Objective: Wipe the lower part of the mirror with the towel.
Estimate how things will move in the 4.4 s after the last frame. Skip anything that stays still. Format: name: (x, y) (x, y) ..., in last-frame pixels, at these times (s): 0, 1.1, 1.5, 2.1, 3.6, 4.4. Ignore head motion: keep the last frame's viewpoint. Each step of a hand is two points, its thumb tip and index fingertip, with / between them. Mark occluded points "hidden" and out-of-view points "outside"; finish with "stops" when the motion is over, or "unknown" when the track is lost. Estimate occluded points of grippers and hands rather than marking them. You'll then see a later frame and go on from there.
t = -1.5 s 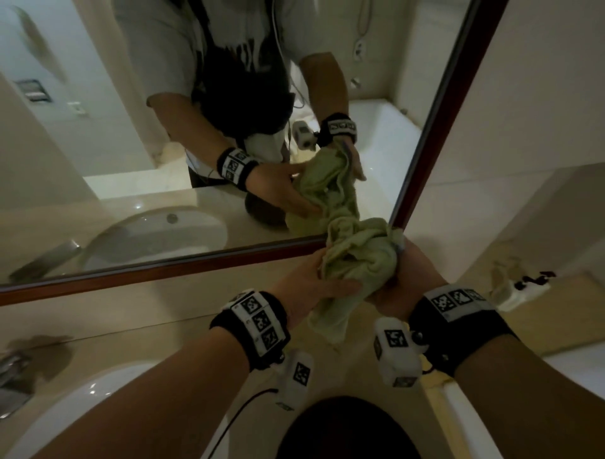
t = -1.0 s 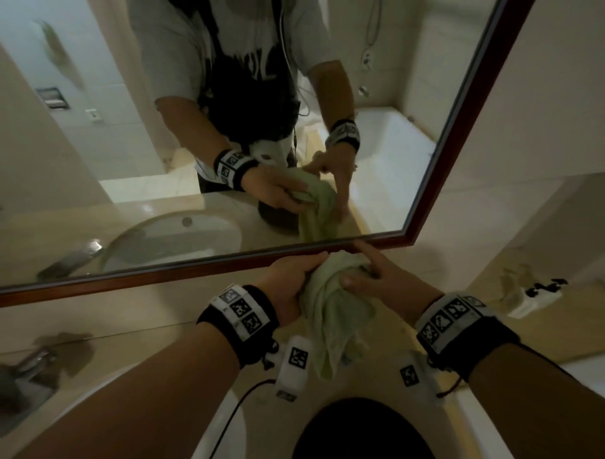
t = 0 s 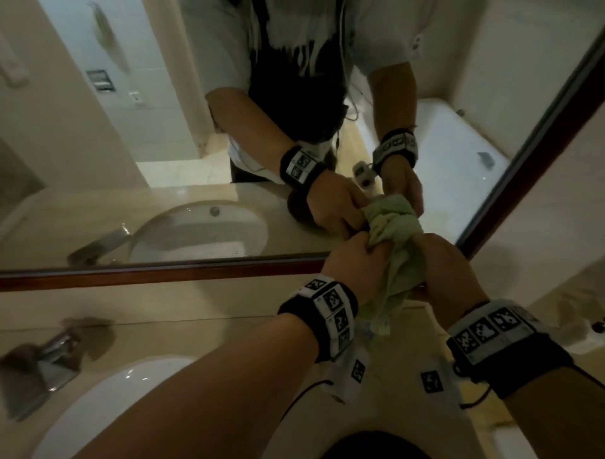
light green towel: (395, 260) (253, 270) (430, 274) (435, 259) outside (9, 273)
left hand: (387, 240)/(377, 250) (251, 238)/(262, 243) (396, 224)/(389, 240) (441, 245)/(410, 243) outside (6, 284)/outside
right hand: (408, 237)/(400, 244) (263, 259)/(267, 264) (465, 264)/(433, 270) (463, 250)/(457, 232) outside (25, 283)/(7, 252)

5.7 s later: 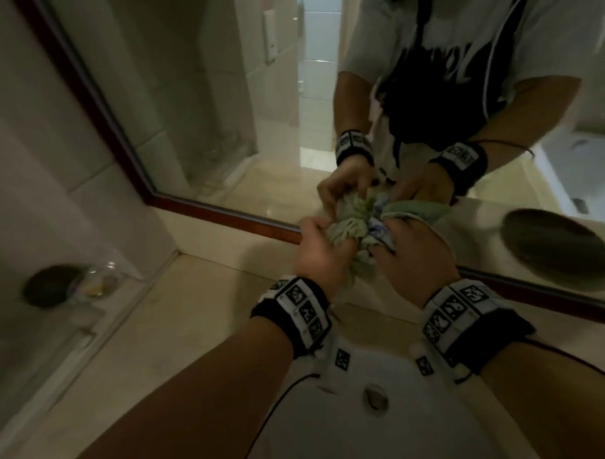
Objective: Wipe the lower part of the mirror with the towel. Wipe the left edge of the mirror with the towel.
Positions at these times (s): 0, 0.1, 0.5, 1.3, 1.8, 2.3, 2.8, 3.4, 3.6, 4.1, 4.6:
light green towel: (364, 237) (305, 226) (139, 195) (135, 185) (192, 193) (354, 231) outside outside outside outside (261, 353)
left hand: (351, 237)/(329, 228) (292, 220)/(270, 218) (133, 185)/(118, 192) (134, 199)/(134, 192) (191, 202)/(191, 197) (363, 248)/(354, 229) outside/(601, 288) outside outside outside/(600, 336) (210, 288)/(213, 265)
right hand: (369, 240)/(379, 227) (309, 228)/(320, 217) (153, 208)/(162, 198) (131, 204)/(128, 178) (196, 209)/(186, 184) (361, 242)/(350, 222) outside outside outside outside (327, 334)/(324, 329)

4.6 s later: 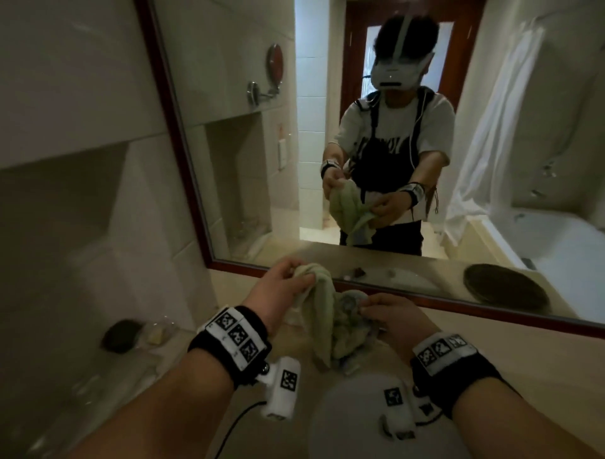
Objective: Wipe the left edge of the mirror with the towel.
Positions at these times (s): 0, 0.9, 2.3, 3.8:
light green towel: (333, 317) (231, 311) (196, 154) outside
left hand: (319, 276)/(316, 269) (195, 244)/(208, 219) outside/(156, 3) outside
right hand: (360, 315)/(359, 313) (252, 244)/(252, 253) (171, 71)/(203, 93) outside

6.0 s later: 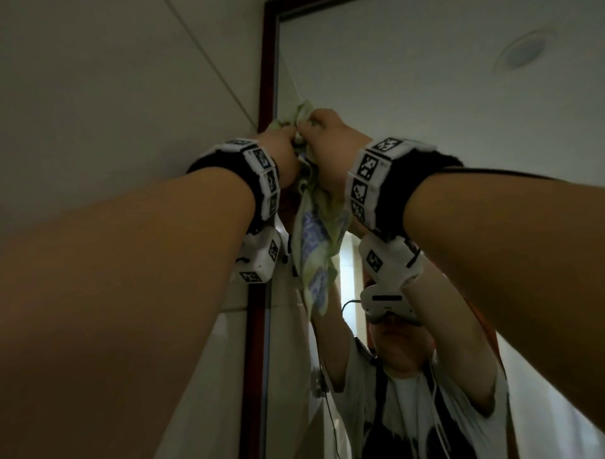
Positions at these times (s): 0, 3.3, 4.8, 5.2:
light green towel: (314, 203) (294, 207) (285, 457) outside
left hand: (295, 154)/(295, 135) (303, 209)/(298, 180) outside/(279, 436) outside
right hand: (317, 157)/(306, 118) (311, 199)/(311, 178) outside/(308, 450) outside

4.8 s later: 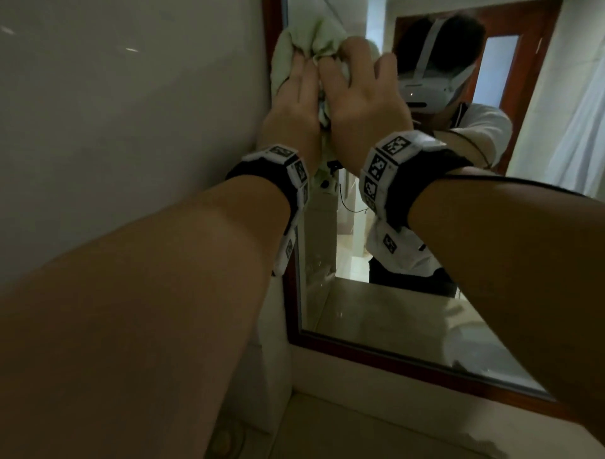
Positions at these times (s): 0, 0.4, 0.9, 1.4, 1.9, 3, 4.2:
light green towel: (310, 62) (316, 139) (315, 190) (316, 265) (316, 289) (332, 384) (340, 364)
left hand: (313, 102)/(303, 54) (322, 176)/(306, 139) (323, 220)/(308, 186) (321, 295)/(311, 263) (322, 320)/(310, 287) (316, 344)/(327, 339) (346, 395)/(335, 365)
right hand: (336, 85)/(330, 61) (338, 180)/(332, 148) (336, 228)/(330, 194) (329, 300)/(322, 269) (328, 327)/(323, 294) (339, 387)/(325, 347) (361, 368)/(346, 353)

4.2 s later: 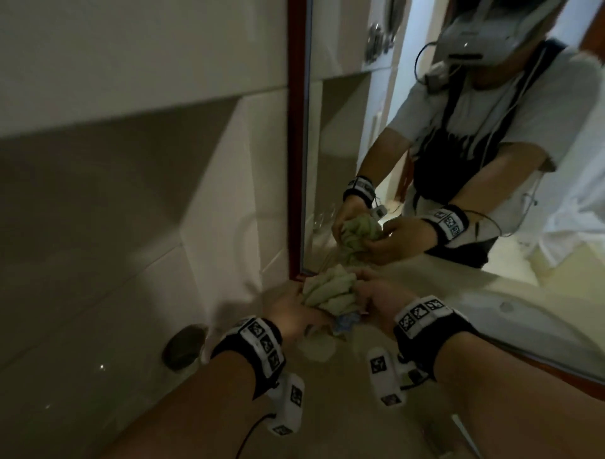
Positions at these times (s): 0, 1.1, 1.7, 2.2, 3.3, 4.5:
light green towel: (333, 295) hidden hidden hidden outside (322, 109)

